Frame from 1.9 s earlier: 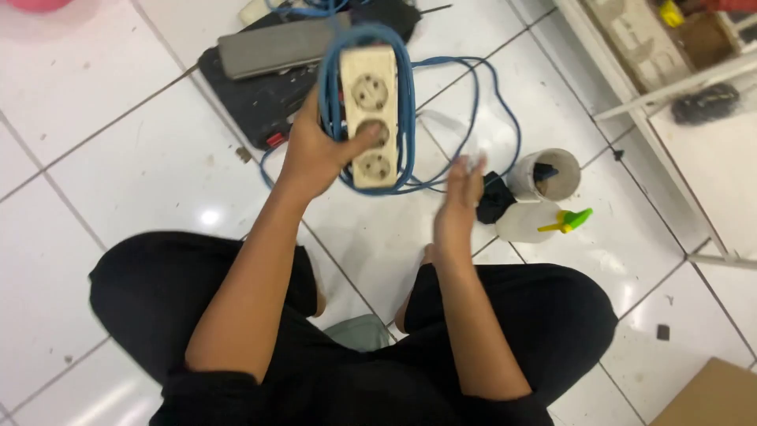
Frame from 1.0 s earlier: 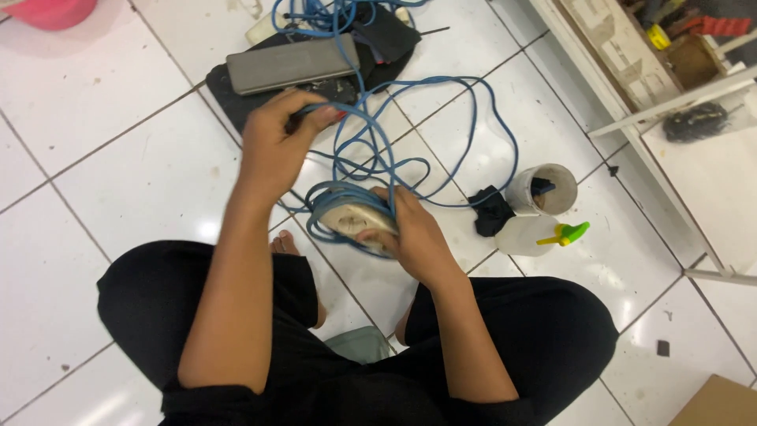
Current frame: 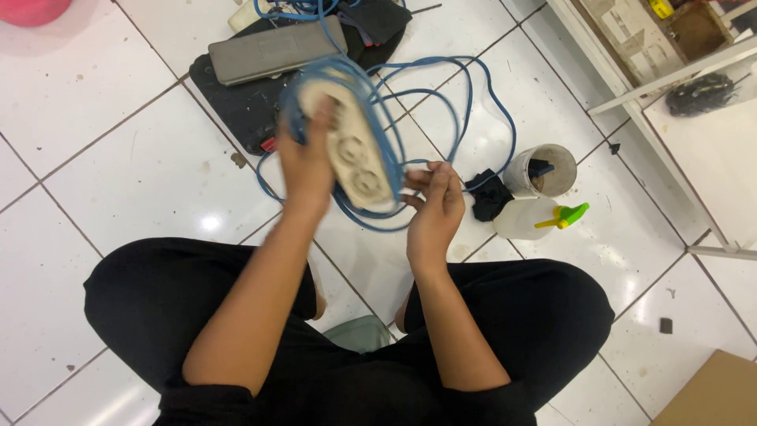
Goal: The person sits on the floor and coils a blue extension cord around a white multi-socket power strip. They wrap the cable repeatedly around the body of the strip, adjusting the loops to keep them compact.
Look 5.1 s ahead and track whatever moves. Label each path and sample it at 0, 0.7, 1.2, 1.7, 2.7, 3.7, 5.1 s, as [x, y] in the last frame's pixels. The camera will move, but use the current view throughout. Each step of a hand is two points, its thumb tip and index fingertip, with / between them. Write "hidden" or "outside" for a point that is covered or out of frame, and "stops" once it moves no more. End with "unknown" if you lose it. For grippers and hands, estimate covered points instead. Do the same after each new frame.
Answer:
white three-socket power strip: [347, 144] [370, 162] [370, 187] [398, 176] [401, 149] [336, 137] [405, 170]
blue extension cord: [390, 166] [399, 151] [368, 124] [423, 138] [414, 184] [380, 183] [419, 158]
left hand: [328, 98]/[306, 97] [376, 123]/[347, 94] [356, 112]/[344, 97] [411, 172]/[387, 105] [411, 180]/[396, 94] [315, 126]/[315, 73] [433, 181]/[431, 149]
right hand: [446, 169]/[425, 166] [369, 179]/[412, 136] [376, 177]/[378, 180] [438, 170]/[422, 152] [422, 167]/[401, 158] [361, 205]/[351, 167] [418, 180]/[432, 171]

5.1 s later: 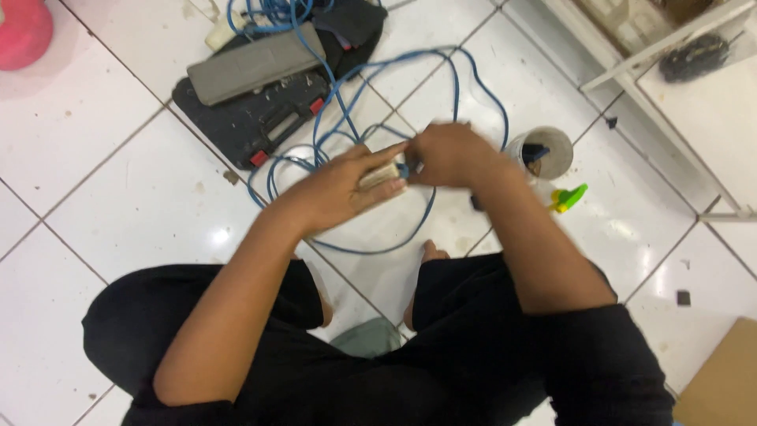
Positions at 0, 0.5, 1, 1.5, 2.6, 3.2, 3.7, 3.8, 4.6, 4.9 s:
white three-socket power strip: [378, 175] [362, 161] [340, 154] [283, 101] [314, 119] [297, 117] [282, 114] [280, 113] [296, 164] [319, 154]
blue extension cord: [396, 160] [394, 138] [354, 142] [342, 162] [342, 188] [328, 195] [332, 187] [330, 187] [331, 220] [346, 209]
left hand: [404, 185]/[405, 150] [386, 173]/[370, 135] [344, 120]/[333, 98] [225, 86]/[232, 63] [250, 87]/[293, 47] [300, 87]/[295, 66] [268, 86]/[256, 52] [271, 83]/[252, 51] [314, 127]/[331, 132] [333, 119]/[358, 126]
right hand: [401, 181]/[415, 169] [410, 130]/[426, 136] [365, 196]/[362, 155] [348, 201]/[346, 152] [355, 194]/[350, 192] [335, 196]/[340, 196] [338, 195]/[344, 185] [340, 192]/[346, 182] [334, 224]/[346, 210] [349, 201]/[371, 191]

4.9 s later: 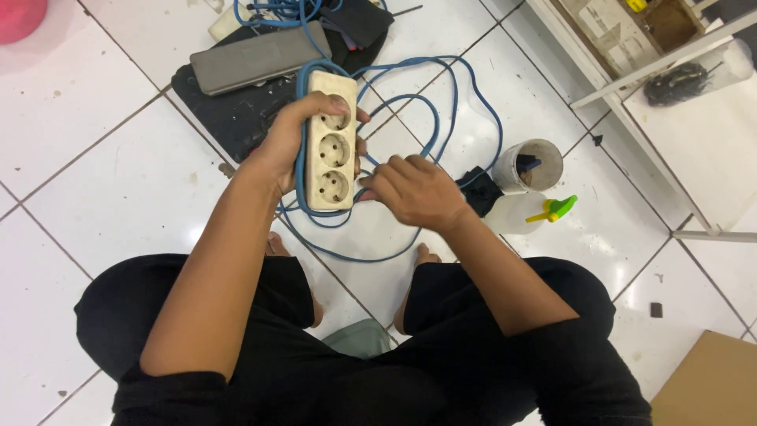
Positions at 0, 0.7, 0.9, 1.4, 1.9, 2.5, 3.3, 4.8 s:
white three-socket power strip: [331, 142] [379, 198] [369, 166] [291, 157] [310, 150] [326, 151] [332, 137] [321, 143]
blue extension cord: [352, 199] [411, 152] [397, 147] [372, 131] [322, 184] [364, 141] [371, 136] [352, 135]
left hand: [350, 107]/[370, 119] [400, 196]/[391, 200] [378, 193]/[355, 187] [338, 178]/[278, 146] [277, 100]/[311, 135] [346, 140]/[337, 140] [384, 157]/[316, 103] [349, 134]/[302, 82]
right hand: [355, 192]/[377, 183] [420, 116]/[422, 124] [427, 109]/[430, 126] [443, 132]/[468, 141] [315, 251]/[315, 245] [398, 128]/[381, 140] [380, 132]/[387, 130] [375, 170]/[368, 144]

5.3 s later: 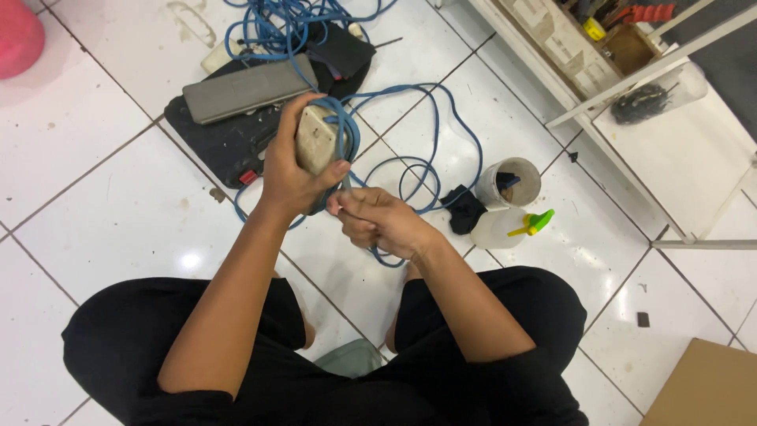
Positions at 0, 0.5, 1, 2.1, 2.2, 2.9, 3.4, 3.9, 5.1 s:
white three-socket power strip: [316, 144] [326, 152] [276, 125] [277, 130] [285, 134] [282, 140] [266, 130] [336, 180] [309, 176]
blue extension cord: [348, 154] [352, 145] [323, 177] [325, 173] [324, 171] [310, 182] [303, 191] [307, 194] [334, 235]
left hand: [352, 166]/[315, 96] [356, 148]/[311, 111] [267, 101]/[250, 68] [292, 107]/[238, 78] [296, 109]/[258, 82] [300, 119]/[274, 82] [274, 117]/[261, 79] [320, 161]/[357, 172] [283, 162]/[360, 130]
right hand: [343, 194]/[335, 214] [361, 186]/[361, 152] [348, 202]/[328, 214] [341, 205]/[338, 207] [338, 208]/[332, 205] [320, 216]/[312, 227] [332, 215]/[336, 209] [337, 242]/[341, 226] [368, 222]/[379, 218]

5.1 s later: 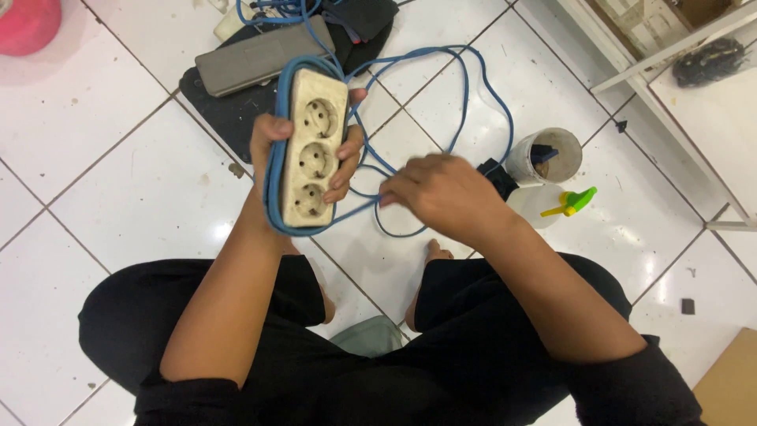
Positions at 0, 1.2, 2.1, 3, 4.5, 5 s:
white three-socket power strip: [313, 149] [334, 178] [301, 167] [292, 129] [325, 112] [334, 123]
blue extension cord: [343, 213] [369, 186] [359, 165] [344, 131] [357, 100] [365, 113]
left hand: [283, 134]/[371, 95] [343, 226]/[353, 160] [301, 206]/[332, 149] [320, 116]/[315, 84] [369, 122]/[299, 19] [365, 140]/[344, 64]
right hand: [380, 199]/[393, 194] [378, 207]/[373, 204] [381, 154]/[381, 169] [358, 147]/[362, 176] [362, 138]/[362, 131] [385, 140]/[374, 157]

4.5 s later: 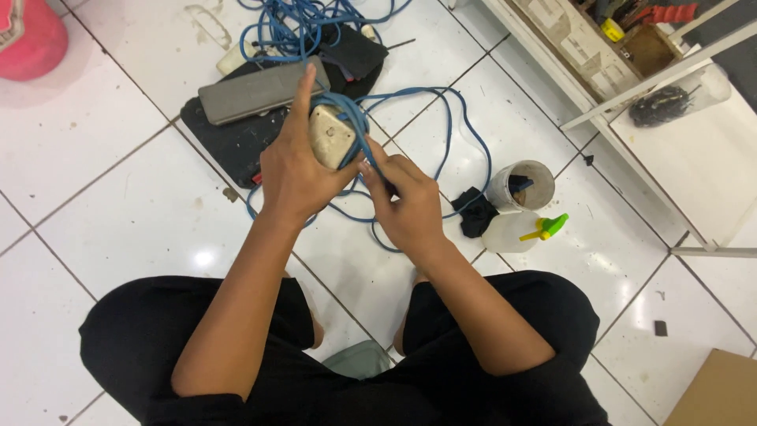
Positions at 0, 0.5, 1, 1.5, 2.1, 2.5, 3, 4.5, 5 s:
white three-socket power strip: [329, 142] [335, 152] [333, 163] [307, 145] [323, 111] [337, 128] [311, 115] [298, 113] [312, 119]
blue extension cord: [358, 133] [364, 144] [360, 145] [344, 149] [366, 97] [366, 126] [343, 134] [330, 129] [334, 134]
left hand: [368, 152]/[311, 64] [362, 168]/[347, 101] [369, 163]/[350, 103] [359, 146]/[313, 88] [380, 103]/[331, 25] [380, 111]/[346, 54] [343, 100]/[303, 45] [296, 77]/[268, 36] [320, 97]/[296, 39]
right hand: [361, 166]/[362, 159] [381, 169]/[370, 183] [371, 162]/[377, 158] [377, 217]/[362, 236] [397, 153]/[414, 169] [386, 169]/[392, 184] [367, 178]/[383, 214] [363, 157]/[344, 157] [348, 176]/[337, 169]

